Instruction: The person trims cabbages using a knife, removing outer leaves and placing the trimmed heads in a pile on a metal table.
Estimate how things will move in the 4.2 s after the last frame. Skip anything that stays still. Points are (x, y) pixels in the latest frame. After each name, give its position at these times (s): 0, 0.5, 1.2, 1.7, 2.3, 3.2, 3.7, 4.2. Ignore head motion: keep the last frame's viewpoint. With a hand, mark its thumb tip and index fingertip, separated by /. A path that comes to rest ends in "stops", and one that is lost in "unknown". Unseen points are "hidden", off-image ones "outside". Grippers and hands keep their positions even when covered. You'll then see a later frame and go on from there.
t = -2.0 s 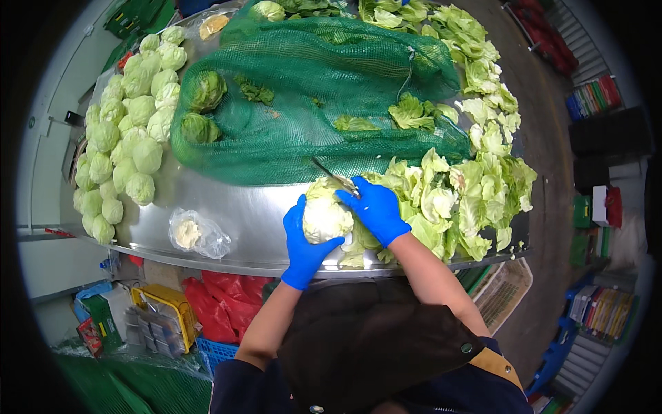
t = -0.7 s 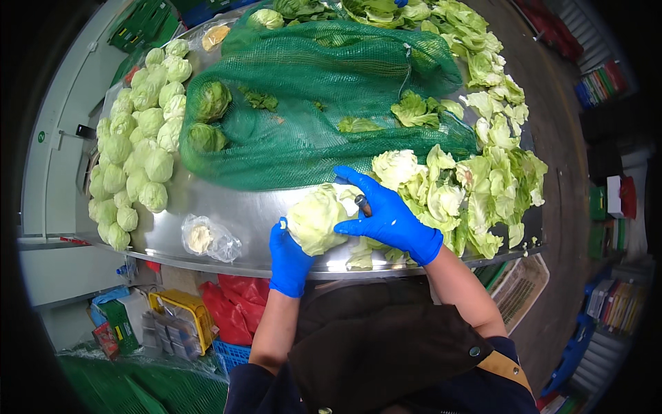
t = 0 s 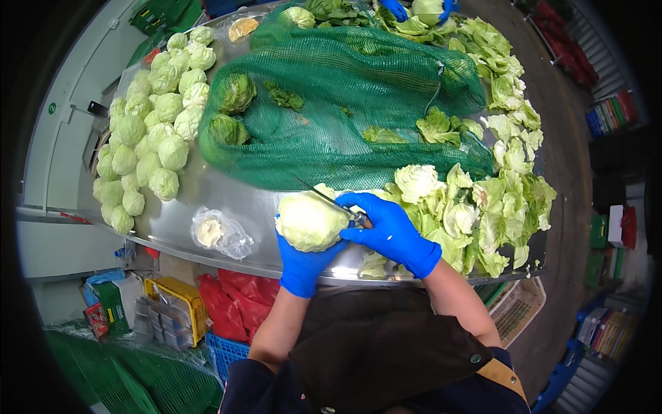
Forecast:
curved trimming knife: (335, 204) (314, 202) (375, 190) (376, 206) (402, 223) (438, 247) (418, 245) hidden
pale cabbage head: (311, 220) (289, 216) (148, 176) hidden hidden hidden hidden hidden
heap of loose cabbage leaves: (476, 217) (476, 217) (476, 217) (476, 217) (476, 217) (476, 217) (465, 214) (501, 208)
left hand: (344, 238)/(313, 201) (273, 212)/(286, 193) (131, 193)/(142, 175) (145, 99)/(163, 85) (418, 407)/(489, 368) outside/(545, 406) (375, 232)/(371, 203) (212, 156)/(206, 147)
right hand: (342, 236)/(340, 198) (323, 231)/(325, 217) (370, 200)/(374, 189) (380, 221)/(391, 217) (404, 234)/(407, 232) (434, 265)/(430, 261) (415, 256)/(417, 236) (473, 235)/(479, 219)

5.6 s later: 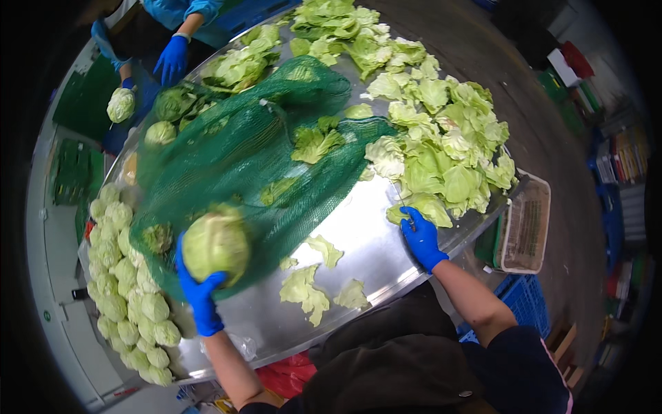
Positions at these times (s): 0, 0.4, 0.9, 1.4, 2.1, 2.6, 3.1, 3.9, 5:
curved trimming knife: (403, 210) (395, 246) (376, 240) (375, 239) (391, 242) (372, 204) (357, 231) (381, 218) (387, 210)
green cabbage head: (216, 246) (361, 247) (358, 247) (351, 255) (361, 258) (365, 263) (354, 253) (362, 266) (358, 275)
left hand: (220, 272)/(186, 237) (375, 270)/(339, 228) (374, 274)/(335, 232) (364, 282)/(324, 243) (364, 275)/(331, 239) (380, 284)/(338, 246) (377, 265)/(320, 238) (370, 292)/(340, 242) (365, 300)/(337, 254)
right hand: (402, 223)/(404, 210) (395, 255)/(394, 244) (386, 257)/(389, 253) (375, 250)/(371, 234) (378, 252)/(373, 225) (386, 220)/(385, 211) (371, 258)/(373, 223) (374, 230)/(376, 201) (379, 220)/(383, 199)

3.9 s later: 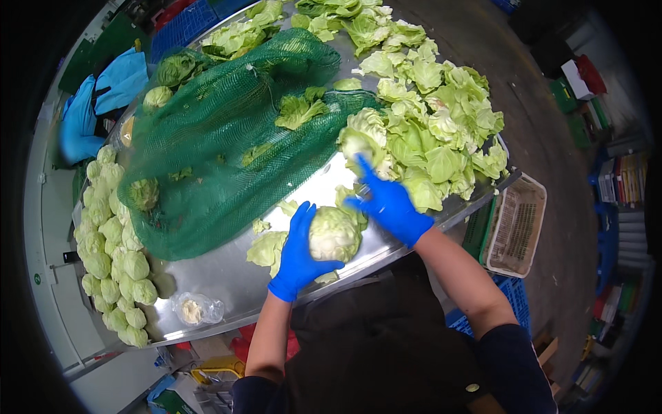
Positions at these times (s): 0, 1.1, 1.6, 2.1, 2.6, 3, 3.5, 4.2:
curved trimming knife: (359, 188) (368, 184) (340, 173) (349, 173) (338, 205) (338, 197) (320, 210) (353, 212)
green cabbage head: (332, 235) (328, 244) (332, 216) (341, 228) (326, 229) (328, 237) (332, 246) (315, 251)
left hand: (339, 265)/(313, 208) (334, 273)/(309, 221) (354, 239)/(301, 199) (355, 252)/(319, 209) (338, 255)/(305, 196) (327, 263)/(300, 206) (343, 268)/(311, 218) (327, 271)/(305, 237)
right hand: (349, 200)/(356, 172) (359, 192)/(365, 172) (343, 193)/(349, 179) (358, 187)/(366, 187) (328, 226)/(326, 195) (325, 215)/(329, 188) (324, 238)/(323, 208) (354, 227)/(349, 215)

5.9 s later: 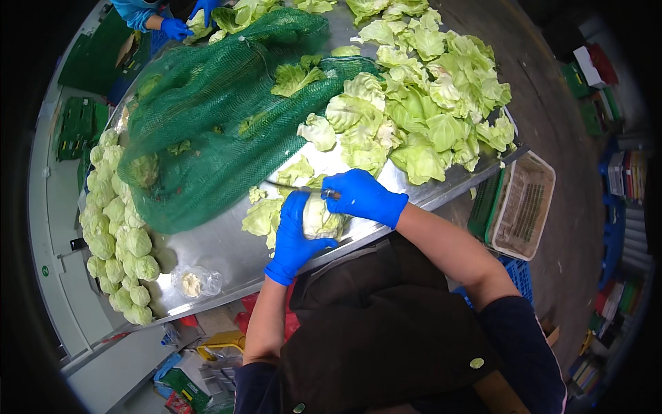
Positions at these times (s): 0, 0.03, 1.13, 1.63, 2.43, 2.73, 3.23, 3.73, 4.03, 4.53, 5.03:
curved trimming knife: (305, 189) (319, 186) (353, 127) (340, 161) (310, 185) (314, 159) (299, 185) (308, 183) (337, 163) (341, 147) (341, 149)
green cabbage head: (321, 216) (321, 216) (300, 204) (289, 211) (304, 211) (304, 217) (297, 217) (302, 215) (308, 219) (298, 199) (301, 211)
left hand: (334, 242)/(307, 193) (334, 241)/(306, 192) (298, 220)/(276, 184) (288, 219)/(262, 195) (287, 211)/(278, 193) (293, 225)/(277, 201) (291, 235)/(269, 198) (297, 236)/(276, 194) (304, 244)/(281, 195) (295, 253)/(237, 189) (294, 245)/(267, 189)
right hand: (330, 205)/(328, 193) (331, 202)/(329, 190) (366, 150)/(370, 132) (360, 179)/(367, 175) (324, 196)/(324, 173) (322, 185)/(329, 163) (310, 207)/(318, 181) (323, 206)/(323, 181) (351, 180)/(356, 176) (337, 183)/(315, 165) (335, 195)/(329, 180)

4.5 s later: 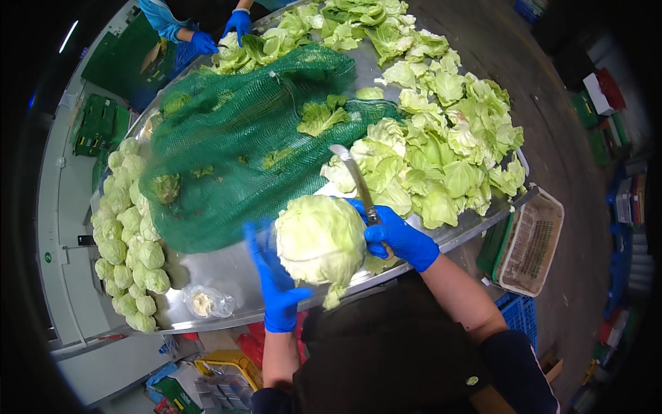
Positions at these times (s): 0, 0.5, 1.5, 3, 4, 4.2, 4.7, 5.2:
curved trimming knife: (363, 195) (362, 196) (374, 232) (357, 209) (366, 207) (341, 228) (354, 191) (329, 208)
green cabbage head: (320, 240) (321, 250) (301, 235) (345, 255) (343, 235) (341, 235) (336, 237) (335, 254)
left hand: (316, 291)/(262, 225) (314, 283)/(289, 226) (261, 268)/(279, 228) (354, 294)/(329, 218) (363, 251)/(319, 220) (360, 246)/(316, 218) (355, 254)/(310, 223) (352, 283)/(317, 224)
right hand: (358, 230)/(337, 209) (354, 239)/(349, 224) (349, 257)/(340, 214) (370, 251)/(351, 211) (366, 216)/(369, 204) (355, 243)/(363, 213) (362, 207)/(374, 209) (338, 230)/(341, 215)

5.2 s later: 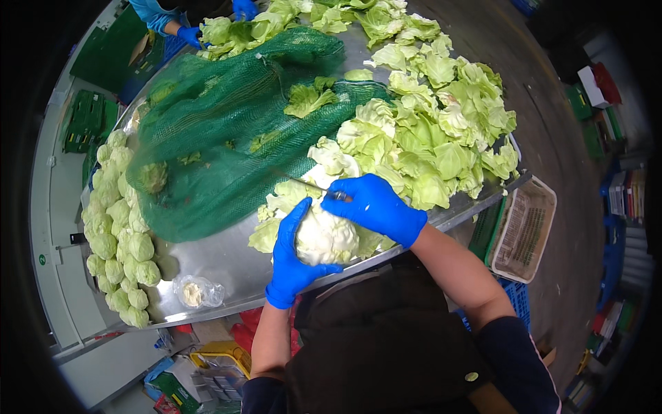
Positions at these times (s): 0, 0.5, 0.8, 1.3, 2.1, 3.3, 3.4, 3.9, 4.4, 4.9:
curved trimming knife: (318, 188) (358, 181) (413, 169) (361, 191) (330, 182) (264, 190) (273, 189) (264, 235) (259, 228) (270, 227)
green cabbage head: (325, 236) (321, 247) (294, 223) (307, 218) (315, 204) (159, 247) (133, 252) hidden hidden hidden
green mesh sack: (243, 132) (243, 132) (243, 132) (243, 132) (243, 132) (243, 132) (243, 132) (243, 132) (243, 132) (256, 144)
left hand: (343, 266)/(306, 205) (324, 283)/(295, 201) (269, 239)/(276, 216) (287, 232)/(284, 206) (263, 227)/(300, 193) (149, 266)/(153, 244) (126, 271)/(128, 251) (90, 255)/(93, 244) (151, 174)/(146, 178) (160, 177)/(155, 170)
right hand: (327, 211)/(330, 196) (348, 191)/(358, 200) (391, 172)/(391, 171) (339, 207)/(338, 182) (347, 229)/(332, 172) (262, 218)/(264, 204) (273, 215)/(278, 197) (258, 243)/(260, 228) (263, 247)/(266, 232) (274, 242)/(277, 229)

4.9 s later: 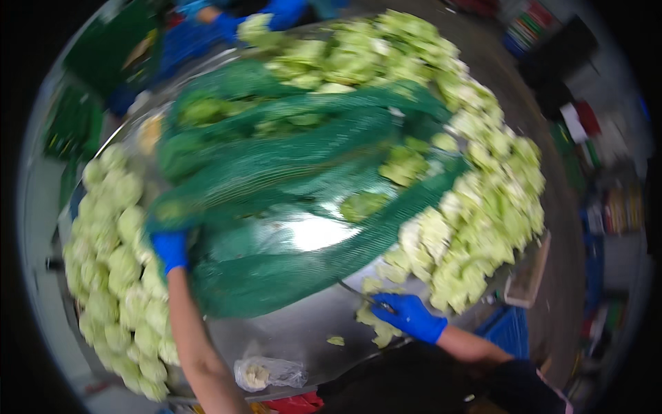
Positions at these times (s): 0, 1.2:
curved trimming knife: (367, 297) (444, 271)
leafy green cabbage head: (174, 212) (429, 300)
green mesh sack: (305, 191) (358, 214)
left hand: (182, 221)/(172, 210) (434, 314)/(415, 270)
right hand: (376, 312)/(373, 298) (445, 292)/(435, 273)

